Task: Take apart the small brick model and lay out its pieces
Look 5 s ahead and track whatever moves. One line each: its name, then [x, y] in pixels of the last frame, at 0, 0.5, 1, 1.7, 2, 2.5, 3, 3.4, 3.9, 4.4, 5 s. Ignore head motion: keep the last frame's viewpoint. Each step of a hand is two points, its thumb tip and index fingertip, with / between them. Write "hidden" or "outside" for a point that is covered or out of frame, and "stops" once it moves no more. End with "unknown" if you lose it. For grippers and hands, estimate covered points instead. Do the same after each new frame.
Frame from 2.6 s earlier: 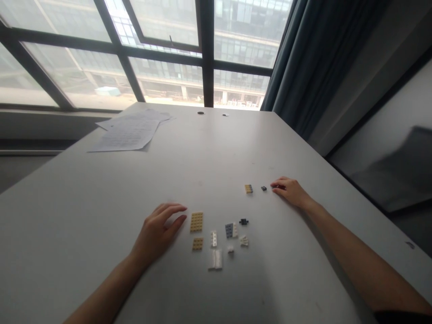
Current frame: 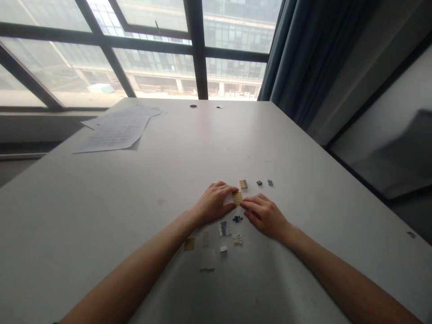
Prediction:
grey and white plate: [225, 229] [225, 229] [225, 229] [225, 229] [225, 229] [225, 229] [225, 229] [225, 229] [224, 230] [256, 212] [262, 210]
cluster of tiny white pieces: [238, 239] [238, 239] [238, 239] [238, 239] [238, 239] [252, 235] [289, 227] [285, 227] stops
black axle piece: [238, 219] [238, 219] [238, 219] [269, 192] stops
left hand: [234, 205]/[239, 192] [231, 203]/[234, 191] [196, 210]/[198, 199] [193, 212]/[196, 205] [193, 212]/[197, 204] [194, 213]/[197, 207] [194, 213]/[198, 207] [194, 213]/[198, 208] [195, 214]/[199, 209] [195, 214]/[199, 209] [203, 233]/[208, 223]
right hand: [246, 212]/[239, 204] [247, 212]/[241, 205] [240, 221]/[237, 219] [270, 194]/[267, 193] [259, 213]/[255, 205] [257, 241]/[253, 239] [282, 228]/[281, 224] [231, 237]/[223, 220] [223, 237]/[219, 227] [255, 218]/[250, 211] [257, 219]/[251, 209]

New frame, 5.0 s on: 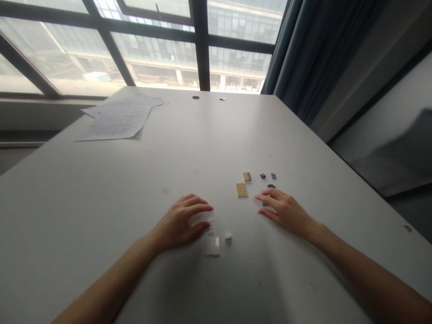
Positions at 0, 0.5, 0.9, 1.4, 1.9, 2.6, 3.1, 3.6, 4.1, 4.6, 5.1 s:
small tan plate: hidden hidden hidden hidden [195, 231] [209, 231] [239, 217] [239, 216] [239, 214] [247, 207] [249, 206]
white studded plate: [211, 228] [224, 220] [234, 215] [245, 209] [246, 210] [246, 210] [246, 210] [246, 210] [247, 210] [276, 199] [273, 198]
smooth white tile: [213, 247] [213, 247] [213, 247] [213, 247] [213, 247] [224, 246] [258, 233] stops
small white brick: [228, 238] [226, 237] [246, 224] [259, 213] stops
left hand: [208, 222]/[213, 212] [210, 231]/[213, 228] [225, 221]/[227, 220] [246, 213]/[246, 206] [190, 241]/[196, 227] [208, 233]/[212, 229] [238, 219]/[239, 217] [239, 217]/[241, 215] [240, 217]/[240, 216] [249, 209]/[249, 207] [251, 209]/[252, 204]
right hand: [260, 210]/[255, 200] [230, 239]/[227, 240] [248, 224]/[246, 226] [260, 214]/[258, 214] [227, 256]/[222, 238] [227, 255]/[226, 247] [263, 240]/[258, 230] [259, 225]/[254, 213] [248, 213]/[248, 208] [280, 202]/[277, 197] [275, 201]/[271, 193]

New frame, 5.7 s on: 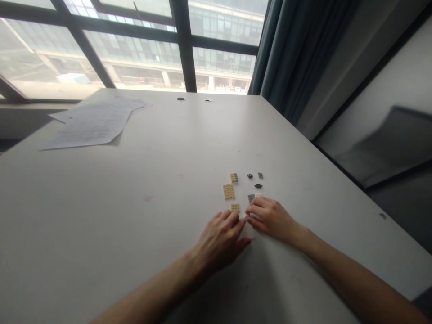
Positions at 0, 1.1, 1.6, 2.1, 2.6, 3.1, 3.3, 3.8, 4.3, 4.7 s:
large tan plate: [229, 192] [229, 192] [229, 192] [229, 192] [229, 192] [229, 192] [229, 192] [234, 188] [176, 211] [152, 215]
grey and white plate: [252, 198] [252, 198] [252, 198] [252, 198] [252, 198] [252, 198] [252, 198] [241, 190] [193, 204] [194, 206]
small black piece: [250, 176] [250, 176] [250, 176] [250, 176] [250, 176] [250, 176] [250, 176] [220, 184] [180, 195] hidden
small grey plate: [261, 176] [261, 176] [261, 176] [261, 176] [261, 176] [261, 176] [261, 176] [229, 183] [187, 192] hidden
left hand: [249, 240]/[244, 228] [246, 232]/[242, 227] [238, 234]/[235, 222] [91, 282]/[38, 237] outside/[176, 256] [159, 275]/[170, 265] [215, 227]/[220, 204] [231, 194]/[234, 179] [179, 236]/[172, 195] [195, 215]/[199, 190]
right hand: [249, 218]/[248, 216] [256, 232]/[254, 226] [263, 221]/[260, 213] [296, 232]/[280, 183] unknown

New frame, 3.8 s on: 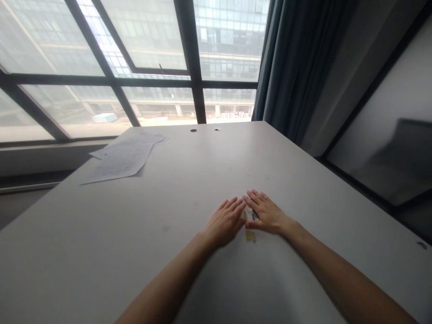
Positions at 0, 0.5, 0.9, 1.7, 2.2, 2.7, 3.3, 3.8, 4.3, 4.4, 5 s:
large tan plate: [248, 214] [195, 241] [172, 245] [128, 252] hidden hidden [137, 236] stops
grey and white plate: [255, 216] [209, 233] [211, 234] [148, 235] [155, 230] [162, 223] [157, 219] stops
small black piece: [234, 211] [197, 224] hidden hidden hidden hidden hidden hidden hidden hidden hidden
small grey plate: [243, 209] [204, 221] hidden hidden hidden hidden hidden hidden hidden hidden hidden
left hand: [245, 220]/[248, 204] [197, 269]/[190, 224] [212, 245]/[214, 217] [147, 254]/[135, 226] [159, 238]/[153, 213] [152, 219]/[149, 206] [62, 251]/[70, 211] unknown
right hand: [244, 225]/[243, 197] [206, 261]/[202, 214] [209, 263]/[211, 216] [148, 258]/[163, 217] [140, 257]/[151, 216] [158, 242]/[167, 216] [260, 201]/[244, 180] unknown

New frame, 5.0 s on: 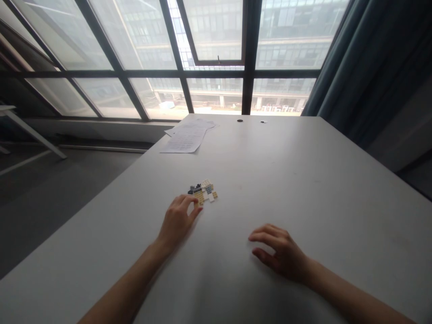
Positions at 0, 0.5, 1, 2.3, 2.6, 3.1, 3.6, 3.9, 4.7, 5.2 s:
large tan plate: [198, 197] [198, 197] hidden [244, 196] [244, 196] [241, 203] [254, 219] [254, 220] [257, 226] [241, 219]
grey and white plate: [209, 190] [209, 190] hidden [258, 195] stops
left hand: [202, 207]/[199, 204] [256, 222]/[257, 217] [224, 194]/[220, 181] [243, 200]/[244, 191] [241, 203]/[242, 199] [237, 205]/[237, 209] [249, 224]/[247, 215] [246, 220]/[246, 219] [254, 231]/[254, 231] [246, 237]/[248, 238]
right hand: [255, 250]/[250, 242] [254, 221]/[254, 219] [243, 208]/[244, 209] [255, 219]/[250, 210] [255, 215]/[251, 203] [259, 217]/[255, 206] [262, 221]/[262, 215] [263, 224]/[262, 221] [264, 224]/[264, 220] [259, 230]/[254, 221]

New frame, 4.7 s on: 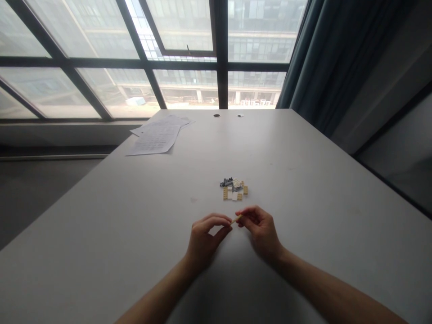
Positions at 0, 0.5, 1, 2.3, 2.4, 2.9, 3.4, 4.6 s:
large tan plate: [234, 221] [218, 217] [217, 230] [211, 226] [211, 226] hidden hidden [213, 225]
narrow tan plate: [225, 193] [225, 193] [225, 193] [223, 195] [223, 197] [228, 225] [226, 226] [216, 224]
left hand: [231, 227]/[231, 227] [224, 234]/[227, 234] [218, 238]/[221, 219] [212, 234]/[213, 217] [212, 233]/[212, 214] [220, 231]/[221, 226] [218, 232]/[224, 228] [212, 233]/[214, 216]
right hand: [240, 218]/[241, 215] [236, 225]/[231, 217] [226, 239]/[218, 233] [223, 202]/[223, 191] [222, 206]/[223, 194] [238, 224]/[227, 226] [235, 223]/[225, 231] [219, 232]/[219, 218]

